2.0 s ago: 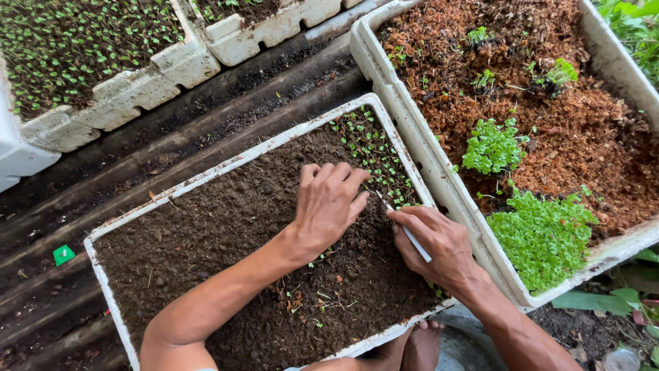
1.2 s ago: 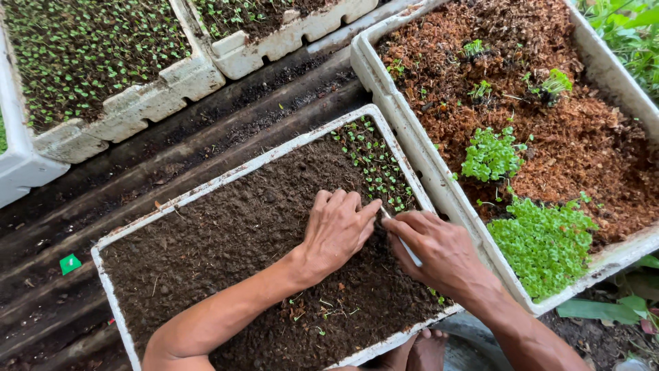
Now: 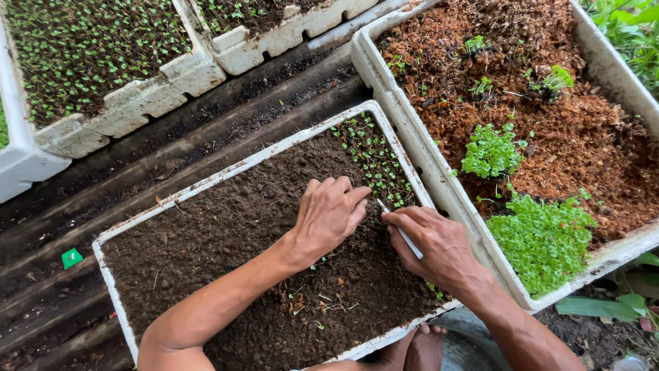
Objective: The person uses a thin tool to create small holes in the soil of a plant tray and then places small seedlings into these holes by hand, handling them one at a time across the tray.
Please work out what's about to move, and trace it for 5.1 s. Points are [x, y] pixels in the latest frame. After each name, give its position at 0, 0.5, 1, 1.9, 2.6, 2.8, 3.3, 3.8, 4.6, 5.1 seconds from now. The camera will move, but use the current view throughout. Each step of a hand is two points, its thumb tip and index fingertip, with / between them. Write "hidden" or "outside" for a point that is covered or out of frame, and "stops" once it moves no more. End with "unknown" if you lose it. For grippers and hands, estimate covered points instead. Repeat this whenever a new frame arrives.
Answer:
thin white pointed tool: [401, 230] [408, 233] [423, 223] [392, 198] [388, 201] [401, 200] [442, 214] [415, 236] [407, 234] [414, 238]
left hand: [364, 202]/[367, 196] [337, 187]/[344, 173] [327, 216]/[328, 211] [337, 204]/[332, 200] [345, 203]/[343, 199] [352, 204]/[350, 201] [371, 200]/[370, 198] [375, 206]/[373, 202] [375, 218]/[374, 215] [359, 212]/[364, 208]
right hand: [391, 229]/[383, 224] [399, 239]/[386, 220] [410, 225]/[397, 211] [386, 202]/[380, 198] [382, 203]/[380, 198] [393, 205]/[389, 199] [428, 214]/[420, 204] [405, 237]/[397, 226] [395, 229]/[389, 225] [405, 241]/[393, 232]

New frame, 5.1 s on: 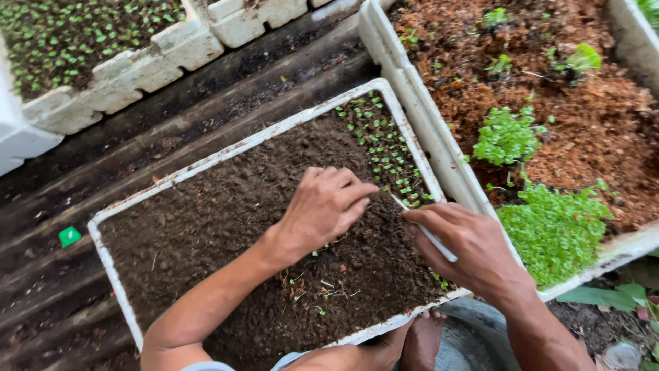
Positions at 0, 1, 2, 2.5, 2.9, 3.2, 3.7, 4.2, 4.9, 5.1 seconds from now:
thin white pointed tool: [424, 229] [438, 246] [437, 244] [440, 236] [444, 235] [449, 218] [419, 198] [407, 198] [433, 240] [428, 238]
small green seedling: hidden [346, 220] [345, 218] [341, 215] [342, 207] [354, 214] [362, 201] [382, 198] [387, 196] [388, 196]
left hand: [366, 199]/[371, 194] [339, 226]/[335, 219] [342, 219]/[345, 204] [336, 212]/[337, 208] [336, 210]/[339, 205] [353, 216]/[355, 210] [356, 204]/[357, 200] [372, 204]/[373, 199] [384, 201]/[385, 200] [384, 202]/[384, 199]
right hand: [414, 232]/[402, 221] [425, 250]/[411, 236] [424, 247]/[411, 234] [425, 237]/[412, 221] [428, 235]/[415, 220] [430, 218]/[425, 207] [403, 202]/[403, 197] [395, 204]/[396, 197] [422, 237]/[413, 226] [417, 238]/[410, 227]

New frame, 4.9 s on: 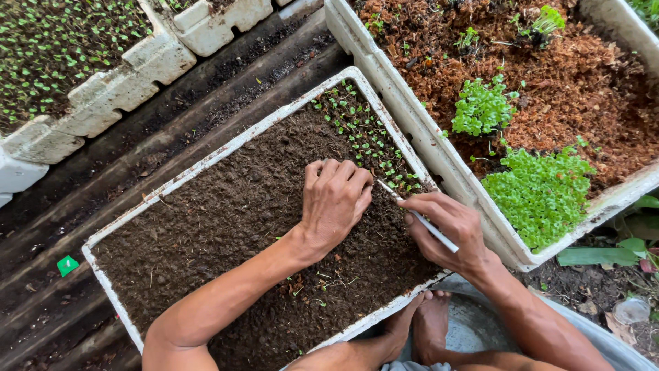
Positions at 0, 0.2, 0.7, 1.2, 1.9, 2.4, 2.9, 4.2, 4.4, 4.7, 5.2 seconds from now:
thin white pointed tool: [417, 215] [413, 215] [409, 214] [406, 218] [424, 218] [424, 196] [403, 186] [443, 197] [425, 227] [415, 230] [412, 226]
small green seedling: hidden hidden hidden hidden [312, 189] [322, 188] [361, 202] [383, 186] stops
left hand: [368, 185]/[368, 184] [368, 187]/[367, 183] [365, 186]/[368, 174] [372, 201]/[377, 193] [304, 207]/[310, 194] [323, 207]/[322, 200] [346, 206]/[349, 200] [373, 189]/[368, 189] [372, 193]/[370, 193] stops
right hand: [406, 214]/[397, 205] [402, 217]/[394, 207] [398, 212]/[391, 206] [391, 213]/[384, 208] [410, 222]/[400, 210] [404, 200]/[398, 191] [390, 191]/[385, 186] [424, 196]/[416, 190] [416, 226]/[407, 212] [406, 233]/[397, 218] [402, 223]/[393, 213]

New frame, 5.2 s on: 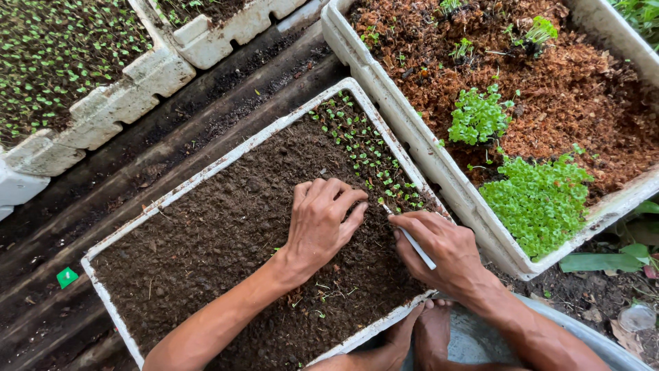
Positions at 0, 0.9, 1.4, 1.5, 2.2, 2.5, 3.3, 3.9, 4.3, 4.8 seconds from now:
thin white pointed tool: [409, 237] [426, 243] [436, 234] [435, 236] [414, 218] [395, 211] [434, 214] [420, 251] [418, 247] [427, 254]
left hand: [365, 205]/[364, 200] [361, 214]/[367, 199] [312, 204]/[323, 190] [312, 196]/[331, 189] [338, 209]/[334, 206] [353, 215]/[351, 212] [372, 216]/[370, 215] [379, 210]/[377, 206] [371, 214]/[372, 210] [379, 228]/[383, 216]
right hand: [398, 234]/[389, 224] [411, 250]/[396, 230] [427, 237]/[414, 220] [425, 241]/[411, 223] [398, 218]/[393, 211] [387, 212]/[385, 207] [414, 215]/[407, 209] [409, 248]/[403, 241] [406, 242]/[400, 233] [416, 255]/[403, 238]

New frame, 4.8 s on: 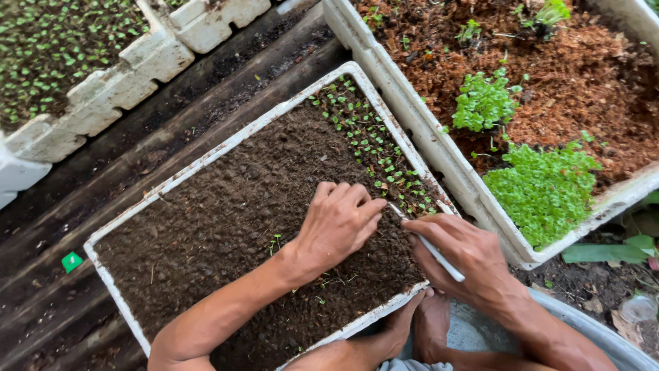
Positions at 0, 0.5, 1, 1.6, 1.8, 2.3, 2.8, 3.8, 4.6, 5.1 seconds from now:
thin white pointed tool: [426, 242] [419, 260] [406, 272] [400, 269] [402, 269] [438, 253] [461, 251] [402, 204] [446, 247] [435, 239]
small green seedling: [275, 242] [275, 242] [276, 253] [276, 238] [294, 233] [340, 221] [330, 225] [360, 217] hidden hidden
left hand: [379, 216]/[383, 204] [265, 244]/[279, 237] [262, 249]/[272, 246] [264, 261]/[268, 254] [272, 261]/[275, 256] [328, 227]/[337, 214] [333, 237]/[336, 217] [356, 223]/[360, 217] [385, 212]/[386, 208] [386, 210]/[387, 205]
right hand: [415, 243]/[402, 225] [405, 259]/[392, 246] [394, 271]/[382, 258] [387, 268]/[375, 256] [390, 268]/[379, 255] [423, 249]/[413, 239] [446, 250]/[437, 238] [393, 209]/[391, 202] [431, 244]/[422, 231] [422, 238]/[414, 230]

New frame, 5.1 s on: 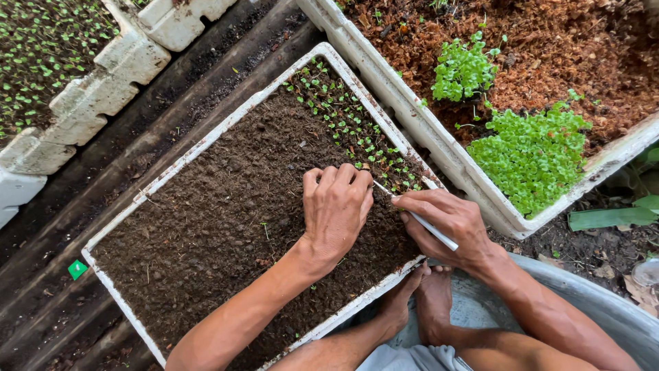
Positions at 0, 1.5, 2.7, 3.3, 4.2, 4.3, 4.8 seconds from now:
thin white pointed tool: [415, 214] [421, 231] [408, 203] [386, 193] [416, 229] stops
small green seedling: hidden hidden [324, 209] [341, 216] [363, 203] [365, 201] [377, 195]
left hand: [367, 190]/[368, 185] [280, 206]/[298, 199] [312, 217]/[318, 208] [333, 216]/[333, 212] [375, 195]/[376, 191] [376, 195]/[378, 190] [367, 211]/[369, 202]
right hand: [402, 215]/[393, 207] [405, 230]/[393, 219] [391, 202]/[387, 197] [374, 199]/[377, 193] [406, 228]/[396, 218] [405, 227]/[396, 218] [402, 219]/[395, 211]

